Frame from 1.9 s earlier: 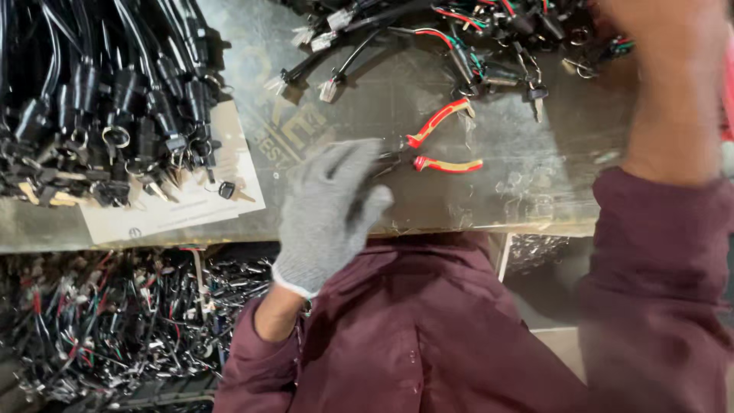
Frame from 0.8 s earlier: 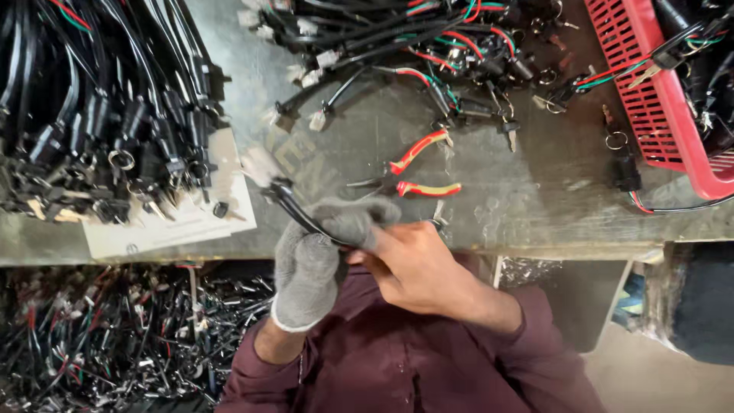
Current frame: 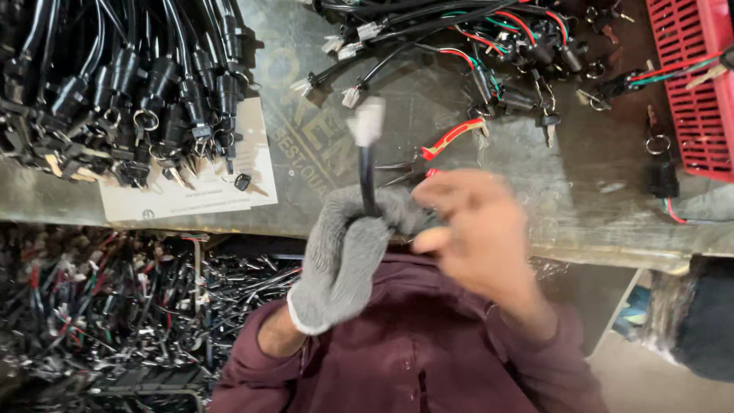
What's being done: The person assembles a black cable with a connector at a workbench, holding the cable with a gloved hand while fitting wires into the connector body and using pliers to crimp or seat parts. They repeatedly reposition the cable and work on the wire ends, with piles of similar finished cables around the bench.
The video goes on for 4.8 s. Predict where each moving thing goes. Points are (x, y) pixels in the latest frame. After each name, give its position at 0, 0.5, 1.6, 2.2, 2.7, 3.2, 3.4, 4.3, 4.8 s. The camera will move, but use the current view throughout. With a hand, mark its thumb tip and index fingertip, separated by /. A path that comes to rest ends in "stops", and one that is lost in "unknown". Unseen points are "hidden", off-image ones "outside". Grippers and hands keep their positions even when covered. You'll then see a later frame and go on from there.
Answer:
red and yellow pliers: (434, 158) (434, 158) (434, 158) (434, 158) (434, 158) (434, 158) (434, 158) (436, 206) (430, 214)
black key switch cable: (372, 206) (485, 278) (312, 189) (382, 117) (338, 159) (370, 121) (354, 99) (470, 159) (432, 139)
left hand: (398, 255)/(402, 224) (458, 299)/(459, 282) (411, 226)/(387, 191) (418, 237)/(403, 183) (422, 240)/(433, 207) (412, 205)/(422, 182) (389, 187)/(400, 163) (412, 249)/(406, 181) (403, 237)/(389, 188)
right hand: (435, 224)/(437, 216) (682, 225)/(621, 252) (418, 219)/(415, 192) (430, 210)/(419, 195) (409, 233)/(408, 223) (431, 193)/(428, 172) (402, 213)/(427, 153) (407, 204)/(432, 193) (416, 216)/(429, 199)

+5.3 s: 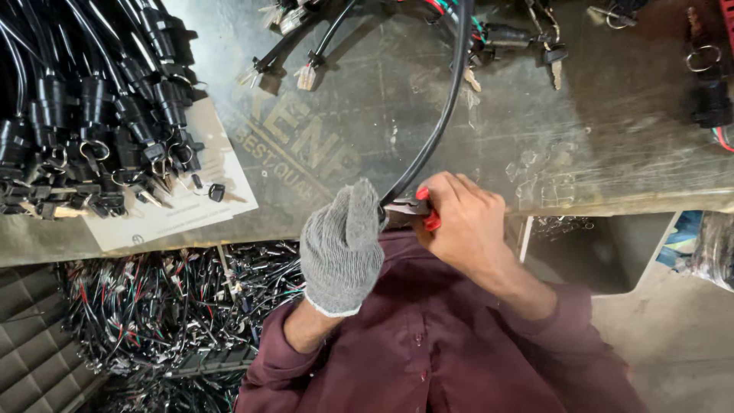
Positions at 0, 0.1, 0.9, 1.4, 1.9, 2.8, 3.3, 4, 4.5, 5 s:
red and yellow pliers: (425, 209) (416, 217) (415, 187) (427, 128) stops
black key switch cable: (447, 109) (440, 107) (489, 136) (96, 63) hidden hidden hidden hidden hidden hidden
black key switch cable: hidden hidden hidden hidden hidden (559, 71) (364, 217) (465, 200) (322, 93) (286, 249)
left hand: (372, 222)/(361, 186) (368, 228)/(353, 189) (399, 244)/(388, 183) (178, 157)/(86, 104) (398, 171)/(379, 113) (410, 197)/(403, 147) (324, 194)/(337, 154) (456, 237)/(464, 232) (315, 176)/(344, 140) (365, 210)/(350, 195)
right hand: (415, 215)/(427, 195) (397, 224)/(415, 201) (384, 194)/(412, 175) (437, 81)/(456, 21) outside (569, 114)/(510, 122) (378, 246)/(392, 225) (552, 137)/(492, 168) (400, 141)/(386, 97) (394, 183)/(393, 158)

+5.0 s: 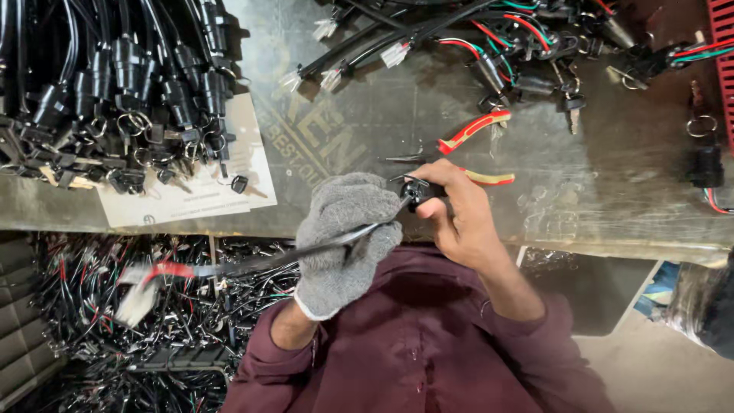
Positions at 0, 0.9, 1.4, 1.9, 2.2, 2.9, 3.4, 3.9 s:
red and yellow pliers: (450, 156) (450, 156) (450, 156) (450, 156) (450, 156) (449, 201) (446, 203) (449, 228)
black key switch cable: (310, 250) (313, 183) (328, 164) (331, 124) (344, 112) (495, 152) (467, 129) (472, 133)
left hand: (391, 224)/(382, 208) (407, 232)/(398, 196) (417, 233)/(421, 199) (406, 225)/(412, 207) (377, 189)/(387, 164) (400, 240)/(396, 200) (421, 244)/(407, 181) (403, 237)/(403, 191)
right hand: (416, 203)/(417, 179) (427, 213)/(421, 187) (416, 218)/(396, 195) (407, 222)/(392, 190) (405, 215)/(429, 159) (429, 201)/(439, 187) (429, 216)/(438, 188) (429, 227)/(449, 214)

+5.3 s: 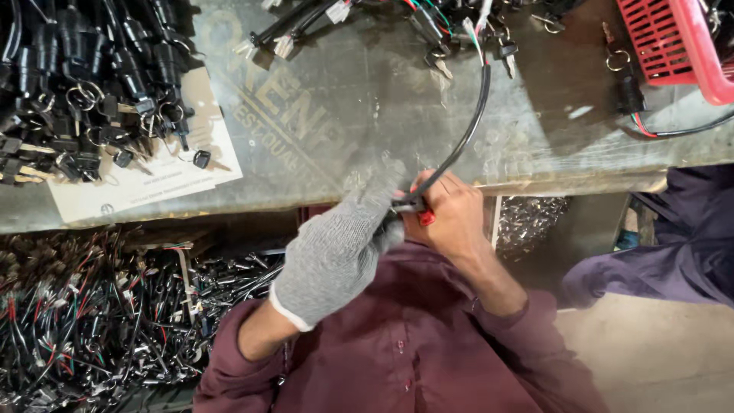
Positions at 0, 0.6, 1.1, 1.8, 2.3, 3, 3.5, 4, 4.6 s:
red and yellow pliers: (423, 209) (436, 197) (425, 169) (420, 154) (410, 95) stops
black key switch cable: (468, 135) (482, 156) (481, 106) (475, 89) outside hidden hidden hidden hidden
black key switch cable: hidden hidden hidden hidden hidden outside (365, 10) (333, 60) (350, 238)
black key switch cable: hidden hidden hidden hidden hidden outside outside (402, 1) (402, 1)
left hand: (393, 237)/(394, 184) (407, 232)/(421, 166) (404, 191)/(406, 121) (395, 178)/(400, 106) (193, 94)/(109, 34) (425, 99)/(390, 34) (401, 92)/(402, 59) (380, 130)/(365, 100) (365, 209)/(363, 189)
right hand: (400, 201)/(420, 193) (409, 203)/(419, 182) (404, 172)/(420, 160) (402, 167)/(410, 144) (421, 79)/(449, 32) (462, 2)/(459, 10) (462, 28)/(455, 38) outside (357, 238)/(341, 225)

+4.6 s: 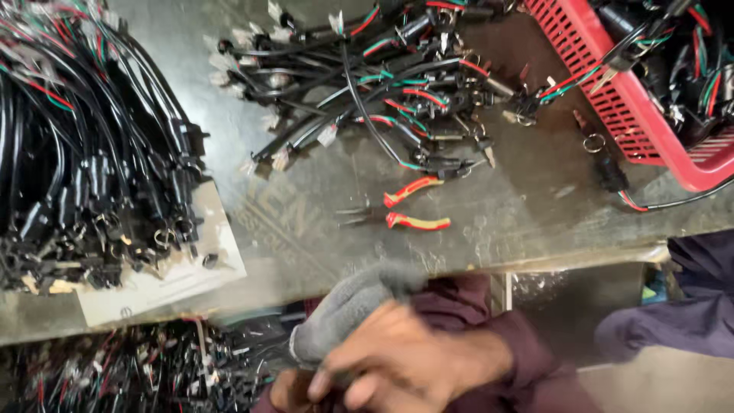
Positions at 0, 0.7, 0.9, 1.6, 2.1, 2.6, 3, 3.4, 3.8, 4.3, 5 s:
red and yellow pliers: (397, 210) (397, 210) (397, 210) (397, 210) (397, 210) (397, 210) (397, 210) (397, 210) (397, 210) (397, 210) (402, 196)
black key switch cable: (338, 379) (373, 308) (436, 356) (307, 252) (291, 268) (300, 271) (306, 212) (304, 211) (299, 245) (310, 258) (359, 174)
left hand: (358, 330)/(356, 307) (440, 386)/(442, 356) (453, 372)/(459, 340) (355, 259)/(356, 238) (387, 267)/(374, 244) (374, 284)/(367, 247) (367, 261)/(354, 214) (373, 260)/(358, 230) (379, 277)/(378, 260) (380, 291)/(386, 280) (350, 249)/(362, 227)
right hand: (336, 404)/(323, 386) (463, 335)/(429, 323) (591, 318)/(533, 368) (403, 264)/(391, 241) (394, 265)/(394, 241) (396, 268)/(388, 246) (388, 264)/(387, 238) (384, 257)/(372, 251) (378, 275)/(378, 282) (386, 309)/(362, 290) (388, 218)/(401, 167)

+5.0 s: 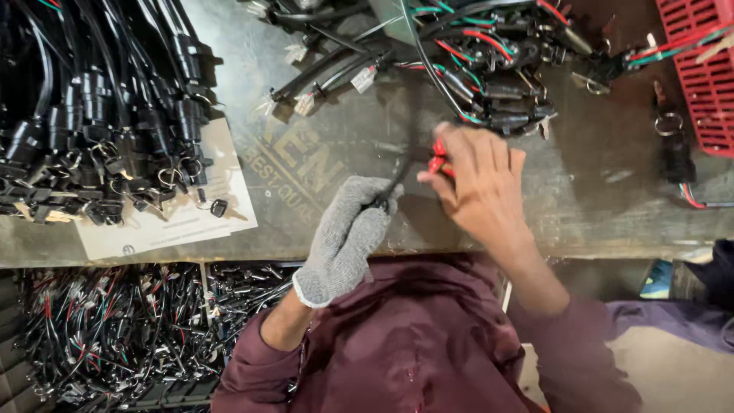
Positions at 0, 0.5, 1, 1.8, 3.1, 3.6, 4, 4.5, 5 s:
red and yellow pliers: (439, 161) (426, 223) (429, 224) (424, 237) (430, 185) stops
black key switch cable: (411, 132) (469, 145) (442, 146) (507, 152) (193, 29) stops
black key switch cable: (436, 80) (436, 80) (436, 80) (436, 80) (522, 73) (534, 169) (383, 243) (513, 310) (463, 228)
left hand: (378, 215)/(393, 191) (378, 263)/(391, 227) (393, 283)/(389, 210) (379, 249)/(380, 206) (370, 206)/(329, 141) (422, 228)/(415, 204) (290, 222)/(320, 205) (497, 356)/(493, 300) (408, 286)/(414, 306)
right hand: (417, 182)/(443, 127) (410, 226)/(411, 208) (396, 223)/(416, 203) (403, 247)/(424, 224) (516, 46)/(525, 53) (524, 206)/(501, 223) (402, 254)/(410, 242) outside/(605, 344) (683, 123)/(589, 163)

